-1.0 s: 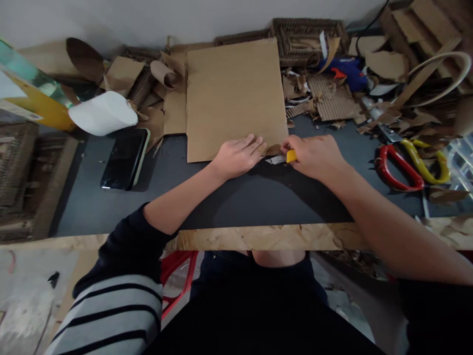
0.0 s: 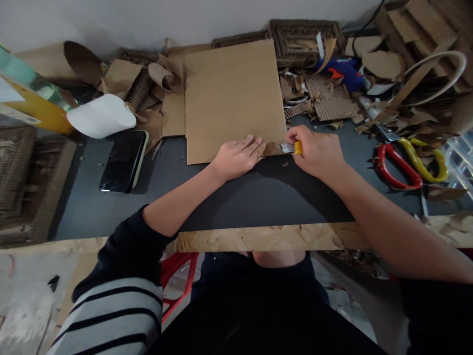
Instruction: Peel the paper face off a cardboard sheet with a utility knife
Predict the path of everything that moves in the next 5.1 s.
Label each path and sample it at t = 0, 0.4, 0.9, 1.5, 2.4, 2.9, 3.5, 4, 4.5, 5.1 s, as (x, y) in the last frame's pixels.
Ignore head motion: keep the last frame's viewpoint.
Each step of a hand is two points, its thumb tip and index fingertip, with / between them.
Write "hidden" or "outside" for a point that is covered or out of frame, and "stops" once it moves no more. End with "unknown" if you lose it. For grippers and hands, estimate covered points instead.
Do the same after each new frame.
large brown cardboard sheet: (234, 102) (234, 102) (234, 102) (230, 103) (332, 58) (314, 84) (300, 99) (300, 102) (301, 102) (297, 102)
yellow utility knife: (309, 148) (321, 141) (327, 143) (327, 144) (330, 144) (285, 161) (275, 159) (276, 160) (277, 160) (286, 156)
left hand: (259, 155)/(264, 146) (259, 155)/(264, 147) (258, 156)/(263, 147) (256, 160)/(269, 154) (224, 125)/(234, 112) (241, 132)/(240, 104) (231, 125)/(238, 117) (232, 124)/(235, 124) stops
right hand: (295, 147)/(285, 140) (292, 142)/(296, 134) (302, 141)/(307, 148) (298, 137)/(301, 145) (303, 136)/(295, 147) (271, 166)/(262, 155) (268, 161)/(253, 162) (263, 160)/(253, 164) (264, 159)/(259, 165) (281, 155)/(270, 161)

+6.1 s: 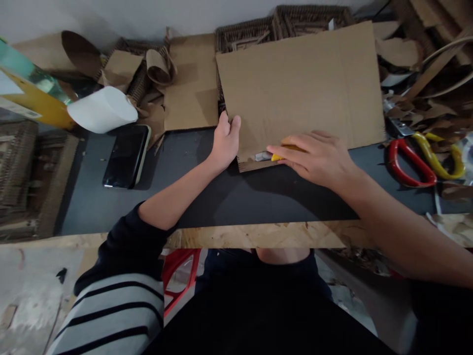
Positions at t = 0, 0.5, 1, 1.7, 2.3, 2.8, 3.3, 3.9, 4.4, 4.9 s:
large brown cardboard sheet: (303, 96) (303, 96) (303, 97) (313, 89) (316, 84) (314, 92) (316, 87) (308, 99) (308, 92) (302, 93)
yellow utility knife: (288, 152) (285, 156) (283, 153) (285, 155) (288, 151) (288, 154) (285, 166) (333, 164) stops
left hand: (237, 114)/(236, 121) (236, 115)/(236, 122) (236, 109)/(234, 122) (243, 114)/(241, 115) (245, 113)/(242, 114) (240, 119)/(240, 116) (240, 118)/(241, 113) (237, 117)/(240, 121) (236, 117)/(237, 122) (236, 115)/(237, 118)
right hand: (280, 156)/(266, 150) (274, 162)/(261, 158) (270, 158)/(260, 158) (271, 156)/(267, 157) (275, 150)/(268, 152) (272, 154)/(267, 153) (267, 161)/(262, 165) (254, 162)/(248, 162) (253, 157)/(251, 161) (251, 161)/(250, 165)

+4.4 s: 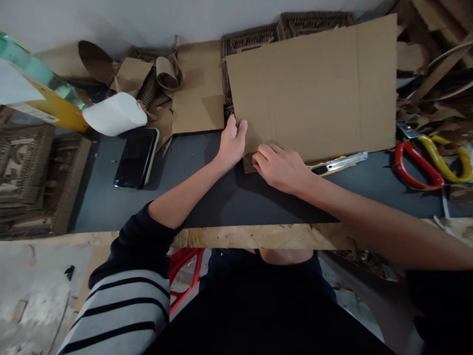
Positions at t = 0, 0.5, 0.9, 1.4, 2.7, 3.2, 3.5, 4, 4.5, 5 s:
large brown cardboard sheet: (312, 96) (306, 96) (305, 89) (303, 90) (260, 57) (245, 81) (243, 76) (246, 79) (255, 89) (246, 86)
left hand: (241, 120)/(241, 124) (241, 118)/(241, 121) (238, 117)/(239, 119) (240, 117)/(240, 120) (223, 110)/(224, 120) (243, 131)/(236, 134) (246, 136)/(239, 136) (251, 133)/(242, 134) (254, 131)/(244, 136) (251, 127)/(242, 131)
right hand: (257, 159)/(255, 163) (255, 163)/(254, 167) (253, 161)/(252, 163) (254, 161)/(253, 166) (257, 156)/(253, 147) (267, 148)/(262, 151) (270, 148)/(267, 153) (274, 145)/(269, 147) (298, 105)/(290, 108) (313, 169)/(312, 164)

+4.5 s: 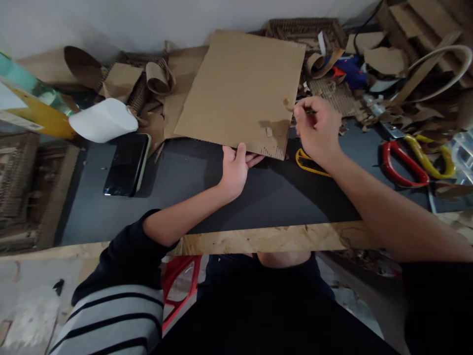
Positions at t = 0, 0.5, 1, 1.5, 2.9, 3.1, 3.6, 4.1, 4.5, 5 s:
large brown cardboard sheet: (245, 94) (237, 91) (250, 99) (207, 88) (210, 104) (211, 100) (201, 89) (191, 82) stops
yellow utility knife: (329, 169) (327, 168) (313, 160) (332, 142) (297, 152) (300, 147) (297, 150) stops
left hand: (246, 135)/(237, 139) (244, 131)/(235, 135) (259, 144)/(250, 137) (243, 141)/(236, 139) (252, 143)/(248, 143) (251, 141)/(247, 141) stops
right hand: (288, 108)/(281, 111) (306, 170)/(305, 165) (306, 154)/(307, 147) (309, 145)/(306, 138) (277, 156)/(267, 148) (280, 151)/(270, 141) stops

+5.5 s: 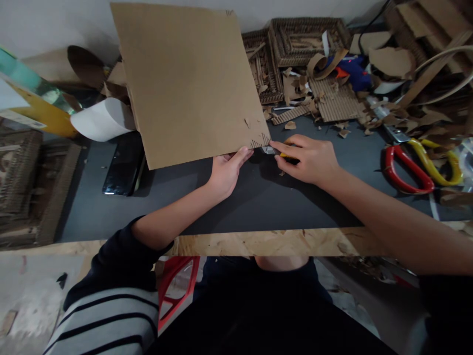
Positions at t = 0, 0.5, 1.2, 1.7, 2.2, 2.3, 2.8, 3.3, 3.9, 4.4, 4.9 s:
large brown cardboard sheet: (190, 86) (190, 85) (190, 83) (188, 83) (183, 80) (185, 80) (185, 78) (197, 78) (221, 87) (215, 97) (207, 96)
yellow utility knife: (293, 155) (292, 155) (295, 153) (307, 146) (308, 147) (308, 147) (308, 146) (307, 146) (311, 144) (307, 140) (299, 155)
left hand: (251, 144)/(245, 140) (251, 146)/(244, 142) (251, 146)/(244, 145) (255, 147)/(249, 147) (260, 147)/(254, 147) (259, 147)/(254, 147) (260, 150)/(255, 150) (263, 151)/(254, 148) (252, 151)/(247, 150) (249, 147)/(246, 149) (251, 147)/(249, 146)
right hand: (277, 155)/(267, 143) (276, 155)/(267, 144) (278, 152)/(271, 140) (271, 146)/(265, 145) (268, 146)/(263, 152) (268, 146)/(264, 151) (270, 148)/(264, 151) (281, 141)/(276, 143) (298, 136)/(293, 137) (289, 141)/(282, 130) (279, 155)/(275, 146)

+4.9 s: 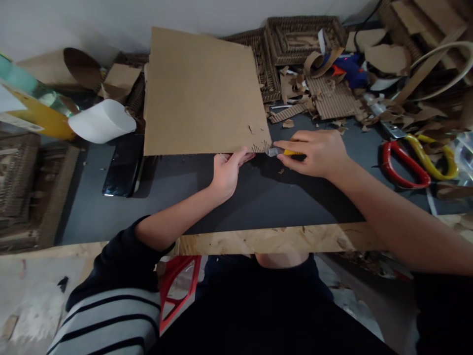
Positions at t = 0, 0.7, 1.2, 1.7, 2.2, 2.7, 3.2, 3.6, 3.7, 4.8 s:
large brown cardboard sheet: (205, 96) (204, 100) (204, 95) (195, 98) (189, 88) (191, 89) (185, 83) (183, 77) (179, 77) (175, 77)
yellow utility knife: (297, 153) (295, 152) (298, 152) (291, 154) (304, 132) (293, 152) (292, 152) (293, 151) (291, 153) (317, 117)
right hand: (278, 153)/(273, 144) (274, 150)/(271, 142) (278, 150)/(273, 143) (271, 152)/(269, 142) (280, 136)/(280, 115) (272, 152)/(266, 143) (272, 150)/(267, 141) (273, 148)/(268, 139) (270, 151)/(266, 142) (298, 117)/(298, 90)

